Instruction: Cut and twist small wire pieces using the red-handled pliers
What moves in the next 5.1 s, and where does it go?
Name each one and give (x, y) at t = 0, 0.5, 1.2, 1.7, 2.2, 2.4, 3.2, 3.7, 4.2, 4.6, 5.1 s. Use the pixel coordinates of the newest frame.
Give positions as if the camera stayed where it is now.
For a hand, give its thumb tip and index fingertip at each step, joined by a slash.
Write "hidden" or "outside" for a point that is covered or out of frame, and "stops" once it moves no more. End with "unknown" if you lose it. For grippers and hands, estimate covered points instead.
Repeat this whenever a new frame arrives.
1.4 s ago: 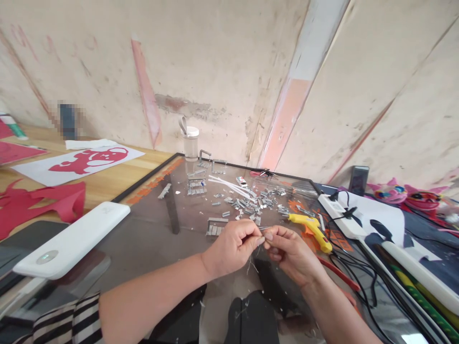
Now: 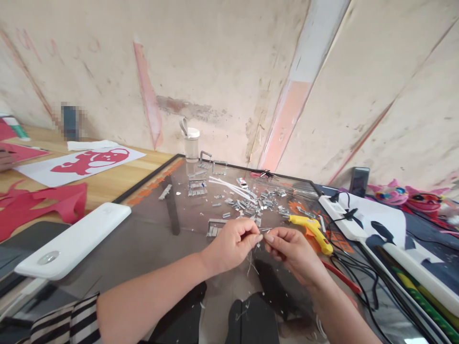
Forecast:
right hand: (267, 234)/(267, 243) (272, 240)/(263, 234) (265, 237)/(271, 252) (273, 239)/(264, 233) (268, 237)/(267, 243) (267, 236)/(271, 248) (272, 237)/(264, 233) (267, 237)/(270, 248) (270, 233)/(266, 229) (271, 236)/(265, 233) (268, 232)/(271, 244)

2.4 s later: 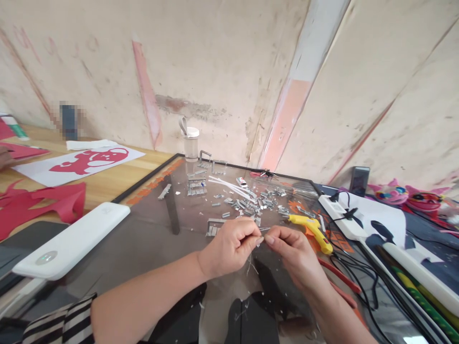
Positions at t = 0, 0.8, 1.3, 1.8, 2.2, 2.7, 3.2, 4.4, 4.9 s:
left hand: (261, 239)/(258, 249) (261, 232)/(257, 240) (259, 234)/(255, 244) (259, 228)/(254, 237) (263, 231)/(256, 239) (262, 236)/(258, 245) (260, 231)/(256, 239) (261, 236)/(257, 244) (259, 229)/(255, 238)
right hand: (267, 236)/(271, 248) (272, 237)/(263, 232) (267, 236)/(269, 248) (270, 232)/(266, 229) (271, 236)/(265, 233) (267, 231)/(271, 244) (267, 230)/(264, 232) (269, 236)/(275, 249) (274, 231)/(268, 229)

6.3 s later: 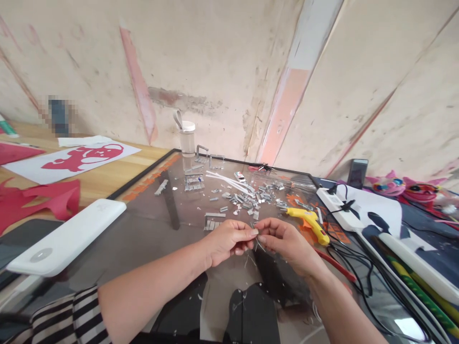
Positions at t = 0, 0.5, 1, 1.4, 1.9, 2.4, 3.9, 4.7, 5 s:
left hand: (261, 233)/(252, 241) (260, 231)/(251, 240) (255, 221)/(259, 228) (258, 231)/(252, 227) (255, 228)/(250, 225) (256, 230)/(250, 226) (260, 233)/(252, 237) stops
right hand: (258, 237)/(257, 229) (261, 237)/(259, 230) (263, 229)/(264, 227) (261, 227)/(261, 223) (262, 226)/(260, 221) (256, 229)/(256, 228) (262, 231)/(256, 235) (264, 228)/(264, 234) (263, 229)/(262, 236)

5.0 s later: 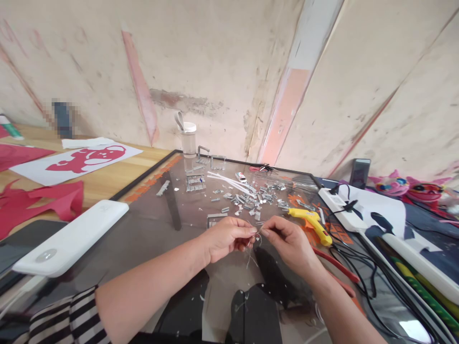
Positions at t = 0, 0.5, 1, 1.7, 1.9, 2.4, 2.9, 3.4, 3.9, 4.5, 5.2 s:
left hand: (260, 231)/(256, 236) (260, 234)/(256, 237) (259, 228)/(256, 231) (259, 232)/(255, 229) (255, 225)/(256, 228) (255, 226)/(260, 228) (263, 232)/(259, 230) (260, 232)/(258, 225) (259, 224)/(258, 229) stops

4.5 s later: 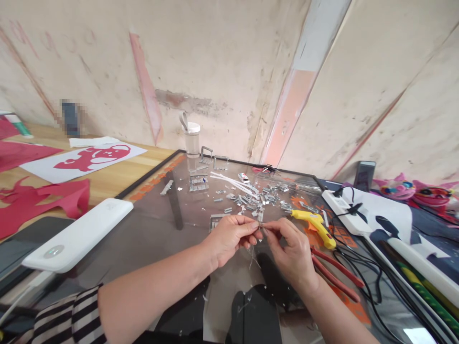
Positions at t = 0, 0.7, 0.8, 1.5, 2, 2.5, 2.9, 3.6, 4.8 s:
right hand: (269, 231)/(263, 230) (266, 231)/(263, 235) (268, 231)/(264, 235) (270, 234)/(263, 237) (268, 234)/(266, 239) (264, 231)/(262, 237) (266, 232)/(266, 240) (275, 232)/(266, 221) (267, 229)/(268, 237)

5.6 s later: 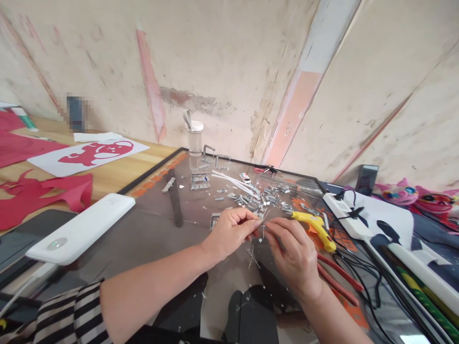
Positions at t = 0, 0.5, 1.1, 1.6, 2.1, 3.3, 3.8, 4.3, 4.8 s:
small silver wire piece: (263, 224) (264, 224) (263, 226) (264, 229) (263, 228) (260, 239) (259, 240) (263, 238) (265, 236)
left hand: (263, 220)/(262, 229) (262, 221)/(264, 228) (261, 224)/(262, 232) (264, 225)/(264, 232) (264, 229)/(265, 230) (261, 242)/(258, 245) (261, 244)/(259, 247) (263, 241)/(262, 241) (267, 240)/(263, 238)
right hand: (271, 234)/(264, 226) (270, 230)/(266, 231) (274, 225)/(272, 221) (267, 230)/(268, 225) (267, 229)/(267, 223) (276, 238)/(267, 236) (272, 241)/(264, 238) (273, 238)/(266, 240) (277, 238)/(267, 237)

